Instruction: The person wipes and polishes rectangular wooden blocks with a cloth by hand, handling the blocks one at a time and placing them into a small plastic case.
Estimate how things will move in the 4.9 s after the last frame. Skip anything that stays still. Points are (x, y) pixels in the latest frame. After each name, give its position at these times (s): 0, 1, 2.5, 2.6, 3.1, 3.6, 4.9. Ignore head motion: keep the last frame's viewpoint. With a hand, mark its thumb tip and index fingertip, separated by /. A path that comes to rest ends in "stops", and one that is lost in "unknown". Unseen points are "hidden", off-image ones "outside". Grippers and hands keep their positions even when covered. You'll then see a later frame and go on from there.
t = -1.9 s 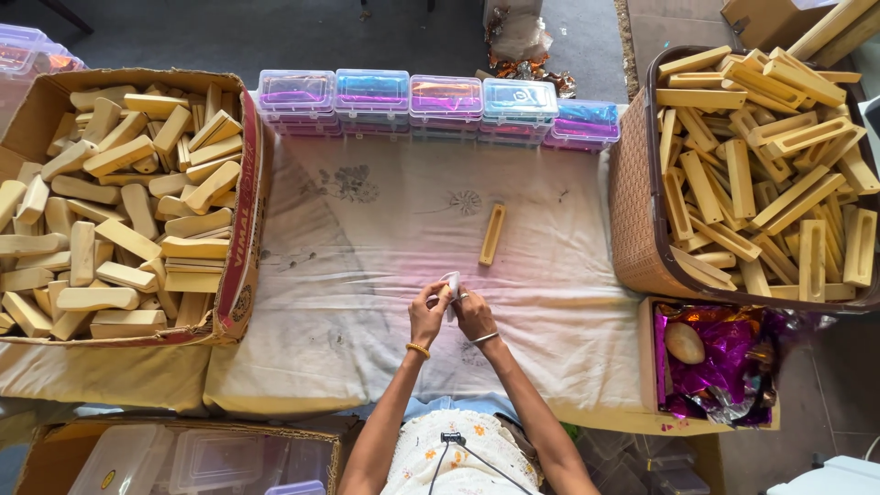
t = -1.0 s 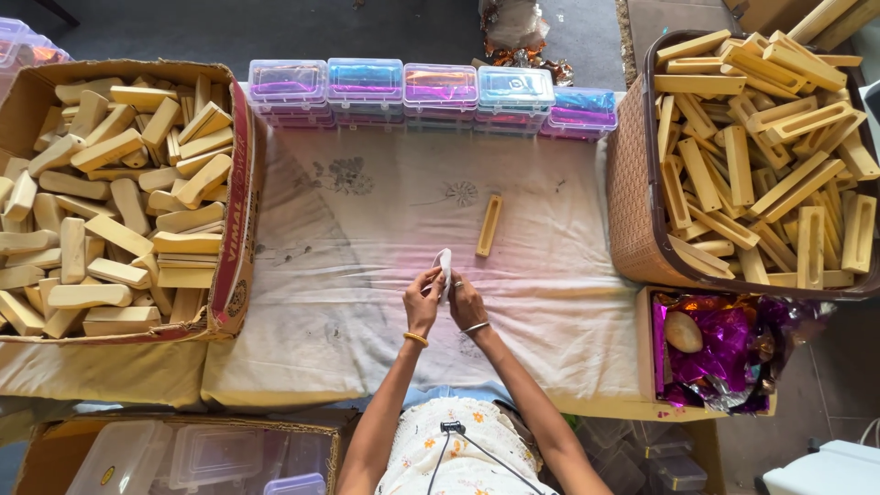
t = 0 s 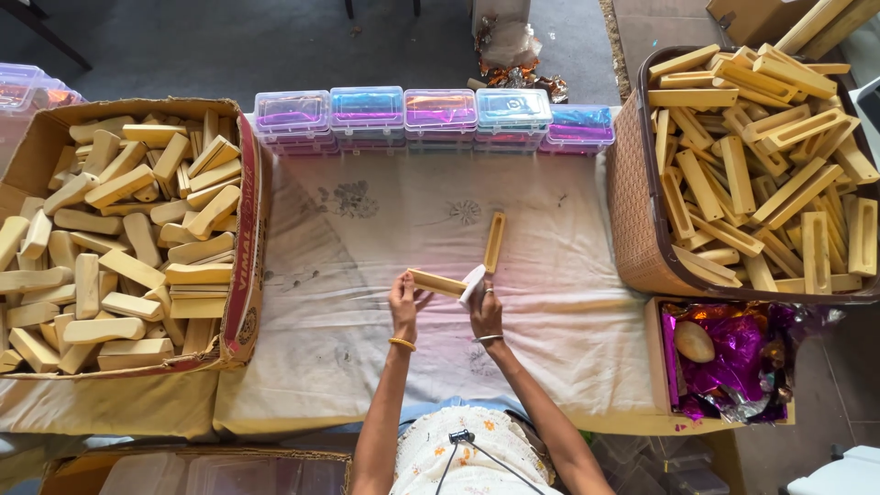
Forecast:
slotted wooden block: (440, 285) (433, 285) (423, 254) (445, 263) (453, 260) (448, 253) (450, 294)
white cloth: (472, 282) (470, 294) (438, 278) (460, 262) (468, 260) (460, 266) (469, 262)
left hand: (407, 274)/(415, 271) (443, 288)/(439, 275) (411, 263)/(435, 281) (429, 271)/(448, 290) (435, 269)/(455, 285) (428, 261)/(443, 282) (432, 275)/(452, 302)
right hand: (475, 287)/(478, 279) (477, 290)/(479, 280) (429, 307)/(443, 274) (449, 289)/(457, 259) (463, 288)/(465, 262) (452, 289)/(455, 270) (461, 284)/(461, 255)

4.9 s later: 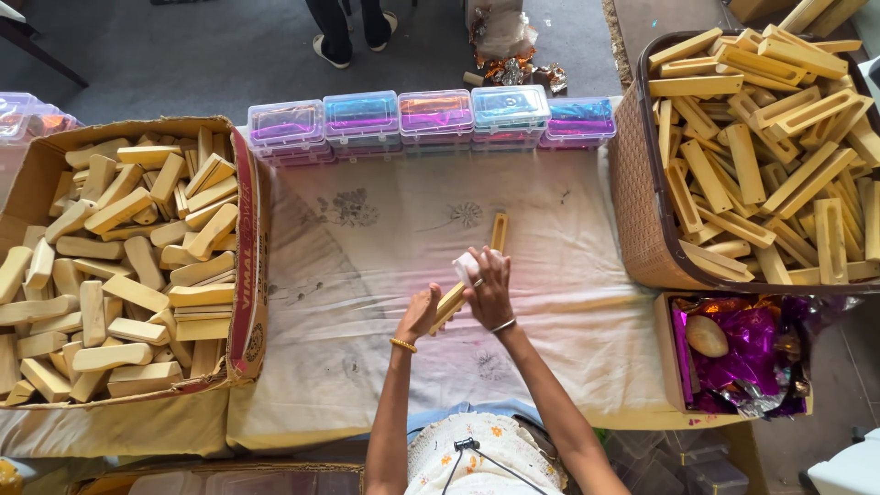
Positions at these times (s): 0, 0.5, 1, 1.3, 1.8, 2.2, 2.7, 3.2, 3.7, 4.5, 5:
slotted wooden block: (452, 300) (465, 313) (469, 308) (443, 287) (464, 289) (465, 286) (474, 303) (447, 266) (489, 300) (497, 295) (500, 301)
white cloth: (469, 267) (474, 295) (484, 290) (501, 284) (472, 285) (471, 279) (499, 276) (503, 275) (510, 274) (494, 292) (494, 302)
left hand: (433, 282)/(455, 306) (466, 326)/(457, 330) (470, 320)/(464, 322) (439, 289)/(452, 308) (454, 291)/(460, 326) (459, 296)/(470, 323) (476, 308)/(452, 318) (444, 286)/(451, 296) (480, 307)/(478, 334) stops
right hand: (462, 289)/(460, 260) (486, 286)/(483, 295) (491, 279)/(488, 287) (530, 275)/(502, 264) (510, 282)/(468, 276) (468, 284)/(469, 274) (499, 269)/(498, 282) (506, 282)/(500, 283) (495, 267)/(495, 268) (497, 273)/(496, 276) (505, 274)/(502, 286)

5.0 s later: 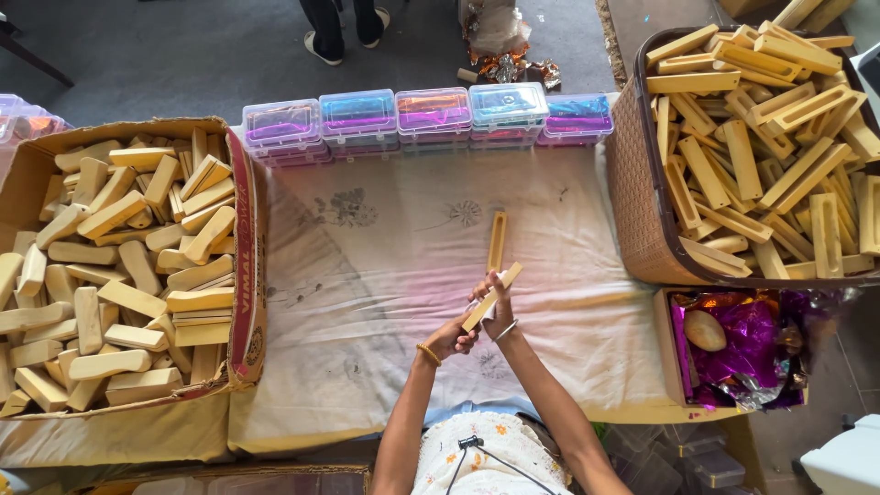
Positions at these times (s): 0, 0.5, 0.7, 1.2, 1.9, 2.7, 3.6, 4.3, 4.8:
slotted wooden block: (491, 297) (493, 292) (478, 286) (460, 290) (461, 282) (460, 290) (450, 297) (450, 300) (457, 297)
white cloth: (485, 298) (486, 289) (513, 273) (464, 286) (451, 291) (452, 291) (450, 296) (464, 294) (452, 292)
left hand: (472, 308)/(473, 329) (474, 302)/(479, 326) (460, 293)/(466, 298) (435, 284)/(441, 302) (428, 278)/(435, 293) (432, 277)/(434, 300) (441, 282)/(441, 302) (441, 279)/(440, 297) (453, 281)/(448, 300)
right hand: (496, 271)/(493, 282) (511, 271)/(486, 280) (531, 273)/(517, 260) (448, 306)/(456, 287) (441, 312)/(442, 295) (451, 305)/(449, 293) (459, 298)/(455, 286) (467, 299)/(466, 291) (455, 302)/(453, 292)

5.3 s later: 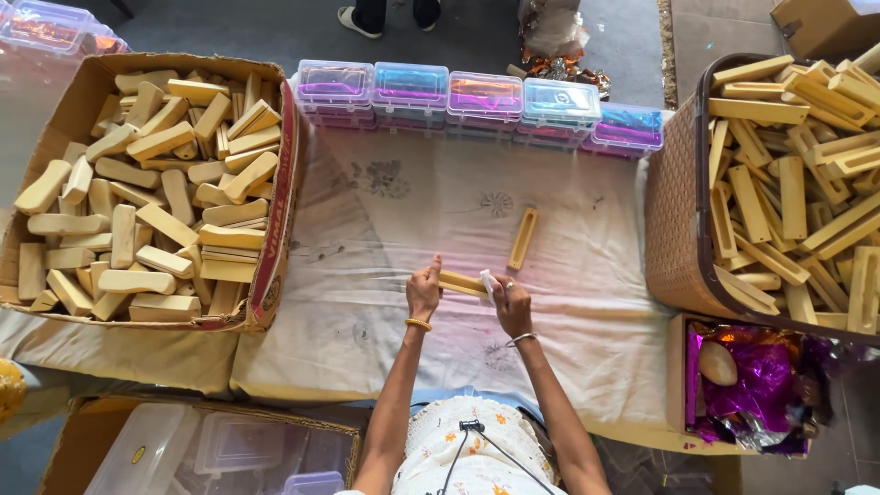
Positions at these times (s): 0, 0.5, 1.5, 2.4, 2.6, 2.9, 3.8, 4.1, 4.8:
slotted wooden block: (463, 285) (471, 300) (457, 288) (487, 304) (489, 298) (482, 276) (480, 278) (493, 294) (498, 299)
white cloth: (490, 285) (493, 295) (478, 278) (502, 290) (507, 283) (521, 282) (470, 285) (514, 269) (533, 272)
left hand: (440, 256)/(444, 284) (452, 276)/(450, 300) (453, 282)/(464, 290) (483, 319)/(472, 304) (479, 304)/(467, 297) (477, 292)/(484, 306) (476, 289)/(475, 326) (484, 304)/(477, 335) (493, 306)/(483, 331)
right hand: (494, 281)/(492, 278) (511, 291)/(507, 291) (488, 291)/(487, 276) (506, 276)/(502, 287) (520, 275)/(510, 277) (543, 278)/(521, 268) (489, 288)/(477, 278) (528, 265)/(517, 248) (540, 265)/(534, 263)

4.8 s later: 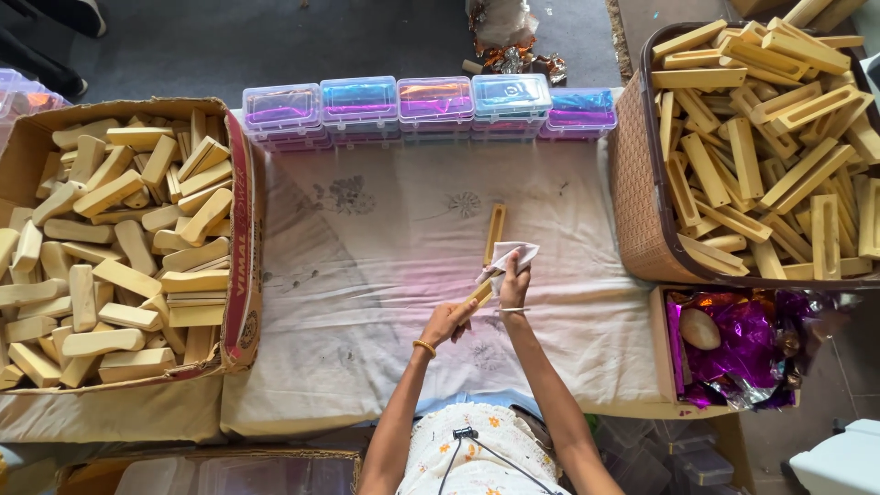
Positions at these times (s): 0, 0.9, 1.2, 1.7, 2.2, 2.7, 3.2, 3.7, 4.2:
slotted wooden block: (478, 293) (477, 274) (467, 265) (474, 272) (480, 287) (466, 299) (464, 304) (487, 277) (496, 291)
white cloth: (509, 261) (495, 244) (468, 272) (496, 262) (457, 290) (495, 289) (491, 297) (480, 293) (484, 301)
left hand: (474, 301)/(469, 327) (471, 297)/(470, 291) (463, 293)/(462, 285) (456, 290)/(463, 291) (446, 286)/(451, 312) (433, 283)/(448, 304) (444, 288)/(440, 312) (469, 296)/(470, 311) (476, 309)/(473, 333)
right hand: (514, 253)/(509, 252) (490, 262)/(509, 247) (474, 278)/(478, 263) (513, 268)/(519, 250) (452, 308)/(452, 282) (503, 279)/(505, 273) (498, 272)/(494, 287) (512, 275)/(477, 270) (487, 271)/(488, 274)

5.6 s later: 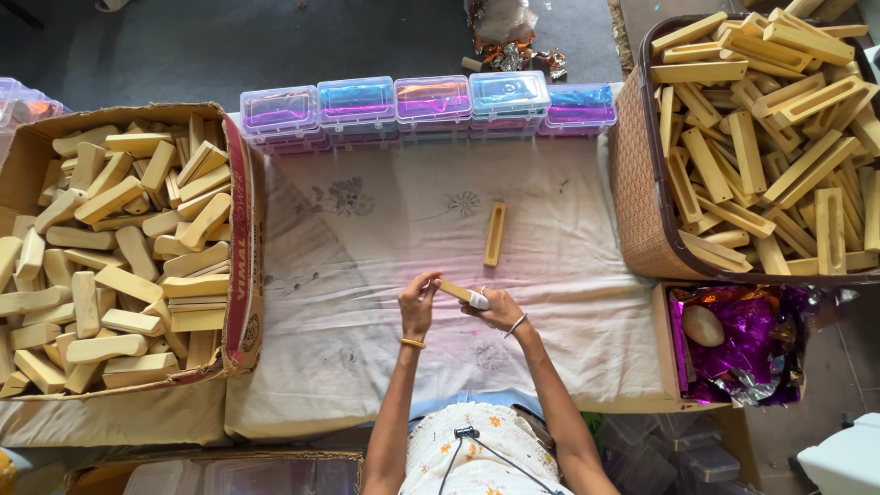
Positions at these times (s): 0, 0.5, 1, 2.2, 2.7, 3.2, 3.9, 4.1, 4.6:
white cloth: (478, 300) (486, 290) (497, 279) (469, 291) (427, 292) (474, 284) (470, 283) (443, 288) (475, 287)
left hand: (441, 282)/(441, 272) (429, 277)/(431, 287) (443, 283)/(442, 276) (432, 297)/(434, 288) (430, 296)/(431, 287) stops
right hand: (459, 310)/(466, 296) (468, 290)/(475, 285) (505, 265)/(500, 281) (473, 290)/(470, 286) (434, 296)/(427, 289) (476, 285)/(470, 281) (471, 289)/(462, 281) (443, 295)/(435, 283) (481, 289)/(478, 286)

